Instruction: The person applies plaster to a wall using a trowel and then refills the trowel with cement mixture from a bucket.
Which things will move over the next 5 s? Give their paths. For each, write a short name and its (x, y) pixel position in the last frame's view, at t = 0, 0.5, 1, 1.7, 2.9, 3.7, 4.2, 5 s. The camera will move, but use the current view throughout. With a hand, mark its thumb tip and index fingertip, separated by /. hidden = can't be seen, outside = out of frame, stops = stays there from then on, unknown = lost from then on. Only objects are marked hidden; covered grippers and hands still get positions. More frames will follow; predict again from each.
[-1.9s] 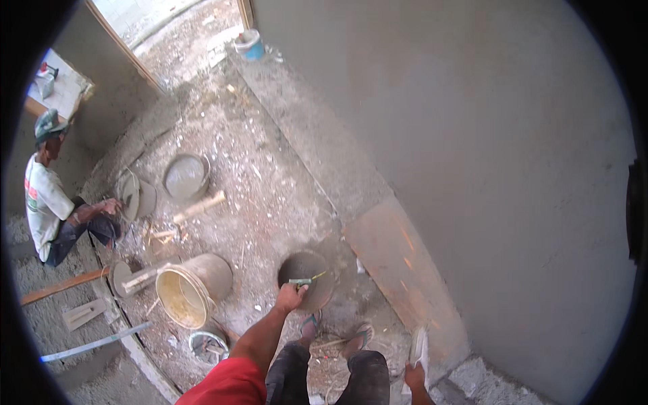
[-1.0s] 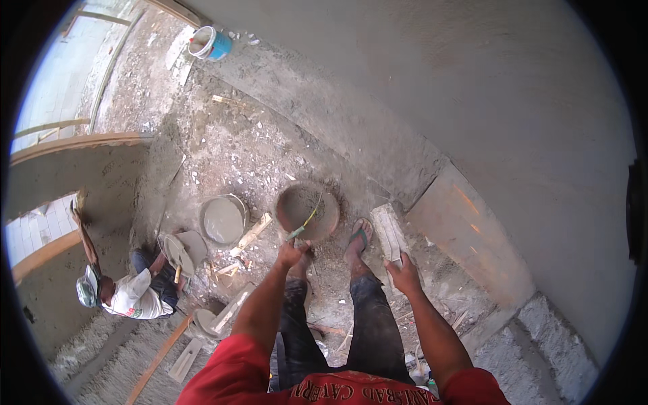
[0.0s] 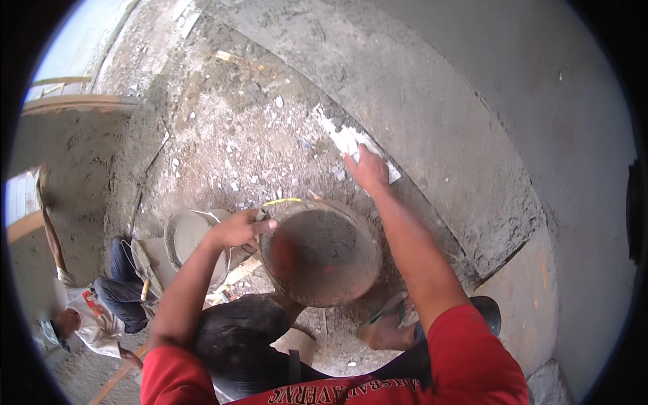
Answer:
cement-caked reddish bucket with yellow handle: (320, 253) (269, 192) (279, 186) (269, 185) (224, 140) stops
white rectangular plastering trowel: (354, 145) (319, 169) (373, 176) (339, 152) (454, 285) (486, 257) (474, 274) (504, 233)
left hand: (276, 224)/(268, 224) (218, 198)/(231, 202) (221, 192)/(228, 201) (207, 177)/(215, 182) (381, 250)/(402, 222) (407, 328)/(426, 314) (372, 322)/(379, 307) (368, 322)/(374, 312)
right hand: (346, 155)/(360, 151) (314, 192)/(328, 173) (363, 183)/(377, 177) (345, 146)/(360, 143) (441, 270)/(441, 276) (470, 247)/(474, 252) (463, 265)/(463, 274) (494, 226)/(497, 235)

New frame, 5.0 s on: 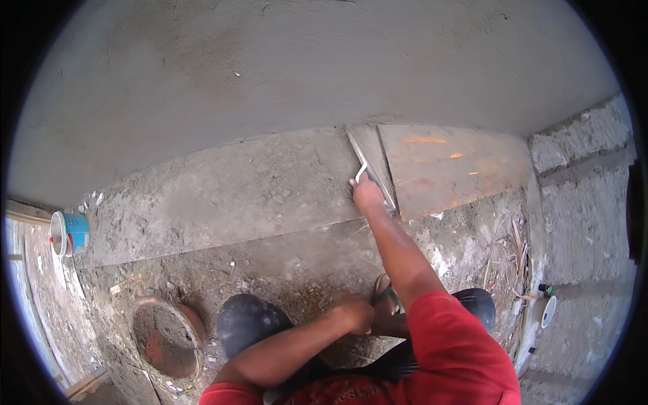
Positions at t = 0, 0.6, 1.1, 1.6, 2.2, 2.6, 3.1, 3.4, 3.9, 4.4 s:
white rectangular plastering trowel: (368, 169) (380, 183) (290, 189) (369, 162) (309, 176) (330, 225) (288, 204) (326, 226) (301, 217) (297, 218)
left hand: (365, 331)/(361, 321) (368, 336)/(369, 328) (375, 338)/(390, 326) (363, 341)/(361, 336) (369, 345)/(382, 326) (375, 336)/(374, 317) (344, 315)/(337, 310) (355, 318)/(349, 311) (386, 304)/(370, 287) (374, 304)/(369, 294)
right hand: (355, 177)/(367, 176) (361, 190)/(365, 198) (267, 191)/(277, 199) (338, 167)/(343, 169) (308, 195)/(322, 182) (338, 227)/(342, 205) (288, 198)/(292, 189) (333, 219)/(330, 200) (310, 217)/(309, 195) (299, 215)/(301, 197)

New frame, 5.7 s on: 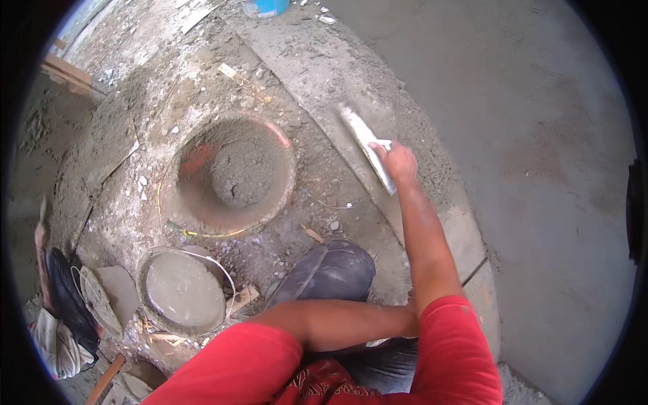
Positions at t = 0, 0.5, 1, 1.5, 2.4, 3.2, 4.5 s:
cement-caked reddish bucket with yellow handle: (235, 173) (235, 173) (240, 173) (245, 170) (243, 167) (234, 170) (340, 160)
white rectangular plastering trowel: (370, 148) (362, 172) (330, 128) (327, 95) (351, 76) (380, 147) (447, 223)
left hand: (415, 336)/(422, 323) (190, 129)/(177, 118) (192, 144)/(182, 145) (193, 145)/(185, 150) (194, 140)/(181, 140) (190, 145)/(178, 146) (313, 118)/(302, 104)
right hand: (374, 150)/(396, 147) (374, 181)/(390, 171) (342, 132)/(359, 125) (326, 99)/(341, 97) (356, 73)/(360, 89) (386, 144)/(391, 158) (449, 219)/(454, 218)

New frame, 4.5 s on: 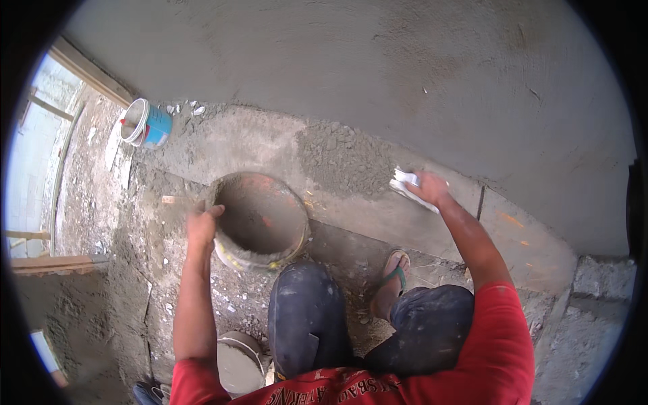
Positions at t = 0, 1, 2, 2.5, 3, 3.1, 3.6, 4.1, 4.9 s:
white rectangular plastering trowel: (413, 189) (429, 233) (395, 200) (362, 163) (394, 210) (420, 207) (422, 209) (368, 160) (342, 126)
left hand: (220, 208)/(213, 199) (226, 199)/(208, 200) (226, 195)/(212, 196) (221, 194)/(211, 194) (219, 198)/(203, 196) (220, 199)/(203, 196) (212, 206)/(200, 204) (214, 203)/(199, 206) (216, 200)/(202, 204)
right hand: (410, 185)/(419, 179) (434, 230)/(444, 223) (404, 202)/(410, 189) (364, 159)/(375, 148) (383, 209)/(393, 208) (396, 201)/(406, 205) (391, 203)/(407, 204) (370, 181)/(383, 176) (344, 148)/(354, 142)

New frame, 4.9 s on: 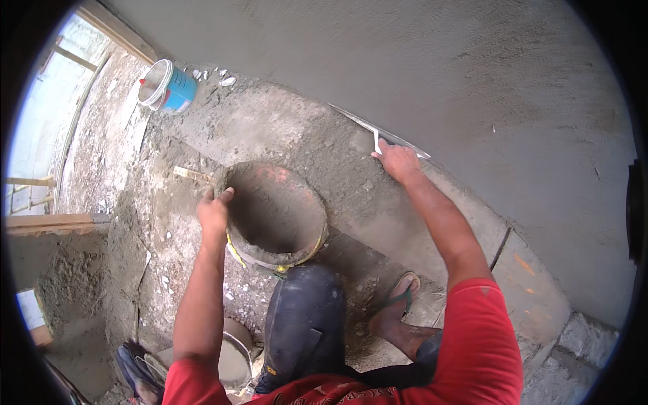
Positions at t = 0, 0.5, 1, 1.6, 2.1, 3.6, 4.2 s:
cement-caked reddish bucket with yellow handle: (274, 214) (272, 218) (269, 218) (245, 246) (253, 243) (210, 275) (220, 276)
white rectangular plastering trowel: (379, 133) (355, 150) (416, 181) (421, 198) (281, 220) (375, 188) (348, 176)
left hand: (228, 192)/(212, 192) (225, 193)/(211, 193) (222, 195)/(210, 190) (213, 236)/(205, 222) (229, 214)/(223, 206) (178, 288)/(169, 280) (193, 292)/(183, 288)
right hand: (376, 158)/(387, 153) (352, 167)/(363, 159) (395, 202)/(408, 199) (398, 208)/(412, 207) (289, 240)/(295, 223) (355, 190)/(373, 187) (360, 213)/(370, 188)

